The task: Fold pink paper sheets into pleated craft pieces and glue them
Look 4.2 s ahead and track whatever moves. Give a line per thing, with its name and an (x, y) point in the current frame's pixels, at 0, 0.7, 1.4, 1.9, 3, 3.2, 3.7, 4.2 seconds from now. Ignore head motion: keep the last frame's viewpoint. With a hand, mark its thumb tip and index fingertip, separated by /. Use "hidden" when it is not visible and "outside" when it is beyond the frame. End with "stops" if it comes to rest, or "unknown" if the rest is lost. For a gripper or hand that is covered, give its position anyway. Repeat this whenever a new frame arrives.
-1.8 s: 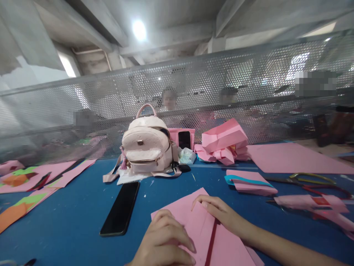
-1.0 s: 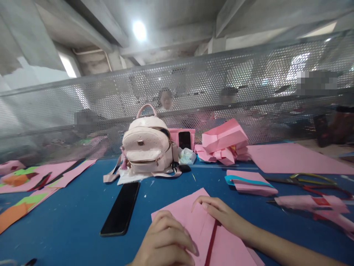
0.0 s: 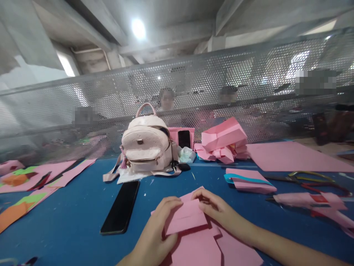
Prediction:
folded pink paper handbag: (189, 231) (183, 235) (182, 236) (182, 236) (198, 255) (191, 255) outside (164, 240)
left hand: (170, 234)/(184, 206) (170, 220)/(181, 210) (175, 220)/(184, 213) (172, 221)/(183, 212) (200, 256)/(208, 244) outside (184, 265)/(197, 236) (175, 209)/(178, 203)
right hand: (198, 202)/(193, 202) (200, 220)/(197, 220) (199, 222)/(203, 221) (199, 218)/(202, 218) (195, 225)/(195, 227) (196, 216)/(195, 224) stops

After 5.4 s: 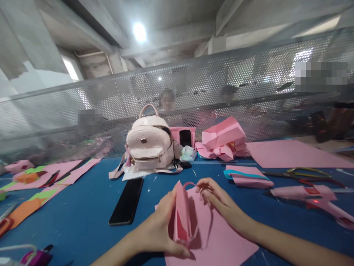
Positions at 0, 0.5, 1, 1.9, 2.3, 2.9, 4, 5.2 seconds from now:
folded pink paper handbag: (183, 216) (174, 198) (186, 214) (187, 218) (187, 219) (190, 221) (200, 230) (195, 227)
left hand: (188, 260)/(181, 186) (182, 221)/(164, 175) (195, 255)/(175, 182) (191, 254)/(174, 183) (190, 257)/(172, 181) (180, 249)/(174, 180) (200, 265)/(197, 206) (176, 226)/(190, 211)
right hand: (204, 189)/(198, 187) (202, 200)/(194, 191) (205, 214)/(190, 200) (203, 211)/(199, 214) (203, 201)/(199, 201) (199, 205)/(207, 213) (200, 216)/(207, 215) (203, 222)/(209, 223)

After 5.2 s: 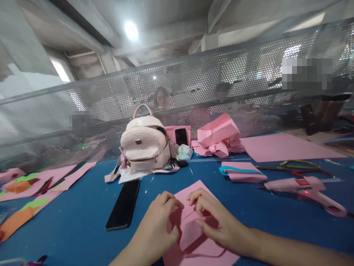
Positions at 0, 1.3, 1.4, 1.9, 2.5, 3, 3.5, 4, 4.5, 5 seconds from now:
folded pink paper handbag: (191, 226) (185, 231) (185, 231) (185, 220) (184, 216) (184, 216) (184, 216) (182, 227) (184, 226) (188, 220)
left hand: (172, 227)/(186, 211) (173, 220)/(174, 219) (174, 219)/(174, 220) (172, 223)/(171, 218) (175, 223)/(176, 209) (178, 226)/(180, 205) (179, 226)/(181, 200) (178, 206)/(174, 215) (181, 212)/(180, 212) (182, 214)/(176, 200)
right hand: (198, 221)/(204, 222) (192, 236)/(185, 228) (192, 235)/(185, 228) (194, 220)/(190, 217) (193, 218)/(188, 214) (194, 219)/(189, 215) (193, 219)/(190, 215) (195, 227)/(188, 223) (195, 221)/(190, 221) (195, 213)/(188, 214)

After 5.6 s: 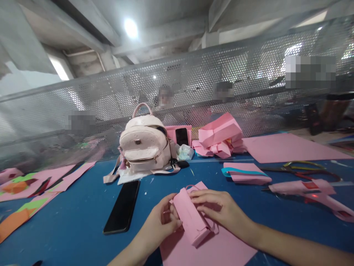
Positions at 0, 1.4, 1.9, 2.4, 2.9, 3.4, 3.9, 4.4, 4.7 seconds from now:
folded pink paper handbag: (191, 217) (197, 229) (193, 228) (191, 228) (190, 227) (190, 228) (190, 234) (183, 217) (180, 212)
left hand: (185, 223)/(180, 196) (184, 226)/(183, 206) outside/(175, 191) outside/(176, 192) (197, 264)/(175, 192) (198, 262)/(180, 195) outside/(190, 211) (183, 240)/(180, 201) (166, 216)/(179, 203)
right hand: (197, 208)/(191, 204) (196, 207)/(189, 203) (197, 210)/(190, 200) (197, 214)/(190, 199) (198, 226)/(188, 198) (198, 228)/(187, 201) (199, 235)/(185, 205) (203, 222)/(191, 202) (201, 215)/(199, 219)

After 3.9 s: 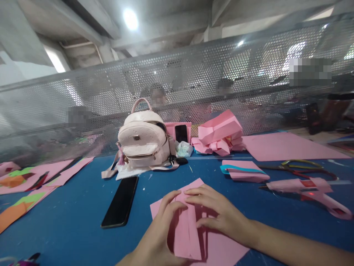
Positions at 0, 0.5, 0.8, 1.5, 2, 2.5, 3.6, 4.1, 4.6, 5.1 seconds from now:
folded pink paper handbag: (188, 229) (181, 212) (178, 206) (180, 205) (202, 188) (179, 212) (182, 209) (197, 121) (212, 125) (211, 128)
left hand: (194, 264)/(188, 207) (181, 235)/(178, 197) (164, 212)/(177, 199) (154, 195)/(179, 197) (155, 192)/(175, 198) (153, 209)/(168, 200) (169, 213)/(166, 196) (167, 208)/(167, 196) (166, 207)/(168, 197) (167, 205)/(169, 196)
right hand: (196, 230)/(183, 201) (201, 218)/(189, 198) (199, 211)/(198, 215) (179, 187)/(170, 186) (190, 162)/(184, 176) (175, 183)/(169, 193) (176, 187)/(169, 181) (193, 98)/(192, 99) (209, 106)/(207, 105) (207, 115)/(208, 114)

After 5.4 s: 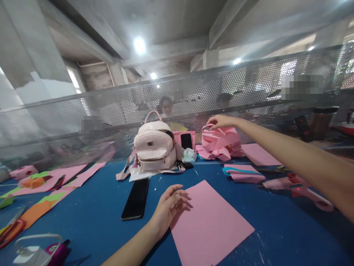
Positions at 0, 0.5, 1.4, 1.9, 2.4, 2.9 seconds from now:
right hand: (208, 131)/(207, 129) (218, 132)/(215, 129) (258, 162)/(251, 157) (259, 162)/(254, 163) (255, 158)/(257, 159) (254, 160)/(255, 161)

